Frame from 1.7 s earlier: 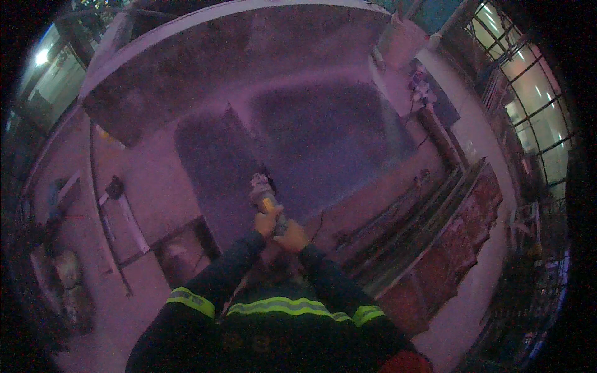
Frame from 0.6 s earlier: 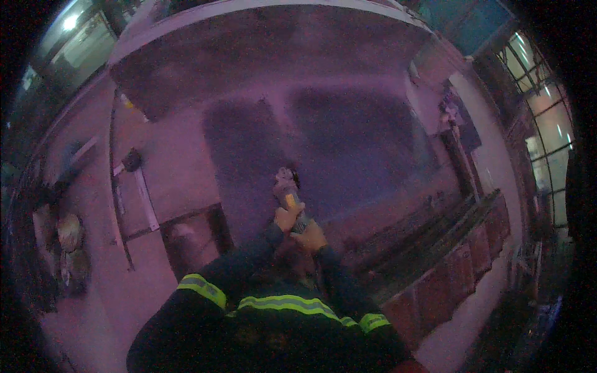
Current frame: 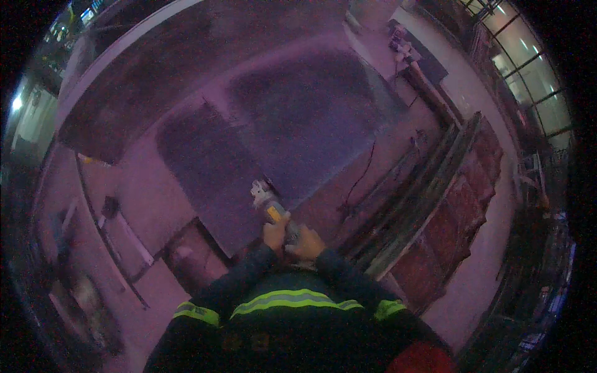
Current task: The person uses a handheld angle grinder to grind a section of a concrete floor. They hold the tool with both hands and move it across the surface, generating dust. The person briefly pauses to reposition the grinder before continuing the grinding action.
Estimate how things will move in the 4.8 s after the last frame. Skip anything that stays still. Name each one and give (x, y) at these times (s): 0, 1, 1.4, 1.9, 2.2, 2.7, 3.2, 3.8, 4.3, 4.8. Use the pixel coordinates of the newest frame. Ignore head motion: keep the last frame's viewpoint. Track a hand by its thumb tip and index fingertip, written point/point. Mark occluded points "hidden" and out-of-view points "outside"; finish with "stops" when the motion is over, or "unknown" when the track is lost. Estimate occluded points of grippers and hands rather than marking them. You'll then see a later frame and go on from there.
grey and yellow angle grinder: (271, 210) (275, 221) (262, 207) (279, 230) (274, 220) (271, 219) (263, 208) (272, 220) (271, 217) (259, 216)
left hand: (288, 215)/(284, 221) (293, 226)/(288, 232) (276, 212)/(269, 223) (293, 237)/(289, 241) (289, 224)/(279, 231) (284, 225)/(277, 233) (278, 215)/(266, 220) (287, 227)/(284, 233) (284, 224)/(279, 230) (270, 217)/(269, 223)
right hand: (286, 248)/(298, 231) (290, 259)/(302, 242) (279, 245)/(290, 231) (292, 267)/(302, 251) (285, 257)/(295, 241) (283, 256)/(293, 241) (274, 248)/(287, 231) (283, 259)/(292, 240) (284, 255)/(296, 236) (268, 248)/(279, 234)

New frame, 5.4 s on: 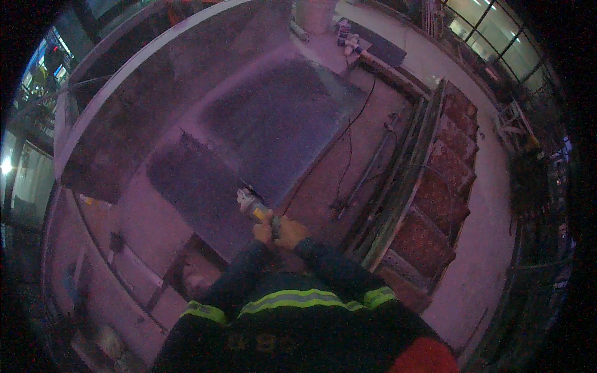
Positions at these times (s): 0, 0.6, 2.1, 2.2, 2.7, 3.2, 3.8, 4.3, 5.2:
left hand: (270, 213)/(270, 219) (267, 207)/(269, 213) (269, 213)/(265, 223) (268, 212)/(264, 223) (264, 207)/(264, 216) (269, 218)/(269, 230) (271, 214)/(266, 223) (276, 224)/(273, 232) (264, 222)/(257, 235)
right hand: (276, 239)/(282, 223) (275, 237)/(281, 220) (276, 242)/(281, 225) (277, 239)/(281, 224) (270, 236)/(272, 221) (277, 249)/(283, 229) (277, 242)/(281, 227) (281, 246)/(287, 236) (271, 245)/(274, 225)

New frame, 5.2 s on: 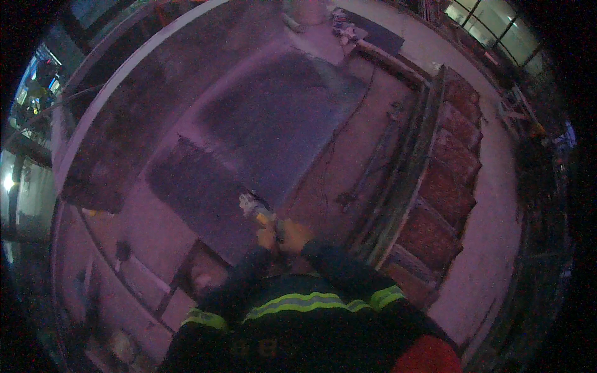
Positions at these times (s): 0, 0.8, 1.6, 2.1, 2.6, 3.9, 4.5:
grey and yellow angle grinder: (261, 215) (262, 211) (270, 220) (261, 209) (277, 225) (273, 216) (278, 226)
left hand: (273, 219)/(266, 231) (277, 211)/(274, 220) (284, 223)/(286, 230) (276, 210)/(274, 218) (294, 229)/(290, 235) (287, 216)/(283, 225) (301, 240)/(287, 236)
right hand: (277, 243)/(281, 224) (284, 238)/(287, 224) (291, 253)/(296, 237) (280, 239)/(286, 225) (296, 255)/(301, 240) (291, 245)/(293, 230) (298, 255)/(300, 242)

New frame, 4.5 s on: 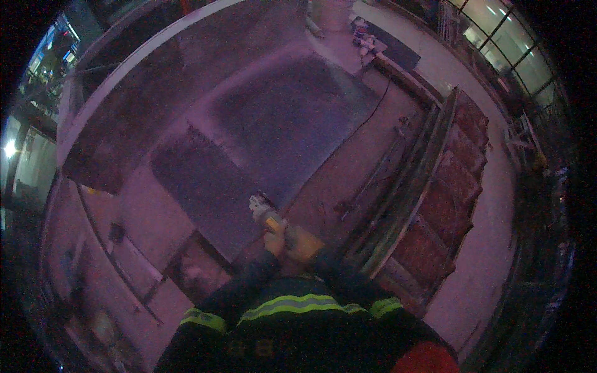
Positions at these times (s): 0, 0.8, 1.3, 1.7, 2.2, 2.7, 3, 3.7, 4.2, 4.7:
grey and yellow angle grinder: (270, 219) (267, 214) (264, 212) (265, 213) (264, 212) (260, 210) (266, 216) (261, 210) (266, 213) (275, 223)
left hand: (292, 235)/(279, 231) (280, 216)/(277, 227) (277, 214)/(272, 224) (281, 219)/(276, 226) (274, 217)/(270, 217) (272, 213)/(267, 222) (278, 219)/(275, 229) (274, 210)/(273, 222) (285, 217)/(278, 226) (288, 225)/(287, 232)
right hand: (287, 249)/(291, 236) (284, 243)/(287, 231) (276, 236)/(276, 224) (282, 241)/(282, 229) (276, 241)/(275, 226) (278, 239)/(278, 226) (282, 246)/(284, 232) (282, 240)/(282, 224) (286, 245)/(288, 228) (294, 254)/(298, 238)

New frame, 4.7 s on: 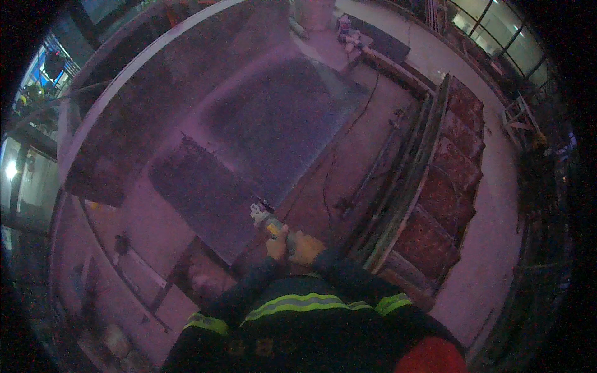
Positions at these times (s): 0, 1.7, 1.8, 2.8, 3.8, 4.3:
grey and yellow angle grinder: (271, 226) (266, 226) (263, 225) (271, 228) (259, 217) (272, 224)
left hand: (284, 227)/(285, 234) (279, 227)/(278, 238) (278, 227)/(274, 238) (286, 229)/(285, 239) (272, 218)/(275, 227) (284, 227)/(280, 238)
right hand: (290, 255)/(294, 240) (287, 254)/(285, 240) (285, 252)/(282, 238) (293, 259)/(301, 243) (277, 245)/(277, 230) (288, 256)/(293, 237)

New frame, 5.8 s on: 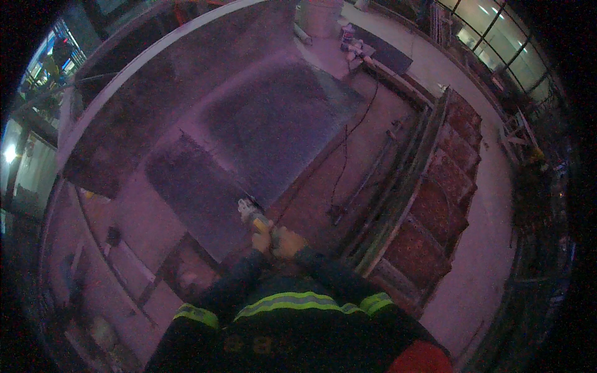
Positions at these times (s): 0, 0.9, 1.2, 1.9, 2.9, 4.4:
left hand: (270, 224)/(262, 234) (269, 222)/(266, 231) (274, 224)/(273, 234) (272, 217)/(272, 228) (276, 221)/(274, 231) (269, 218)/(271, 226)

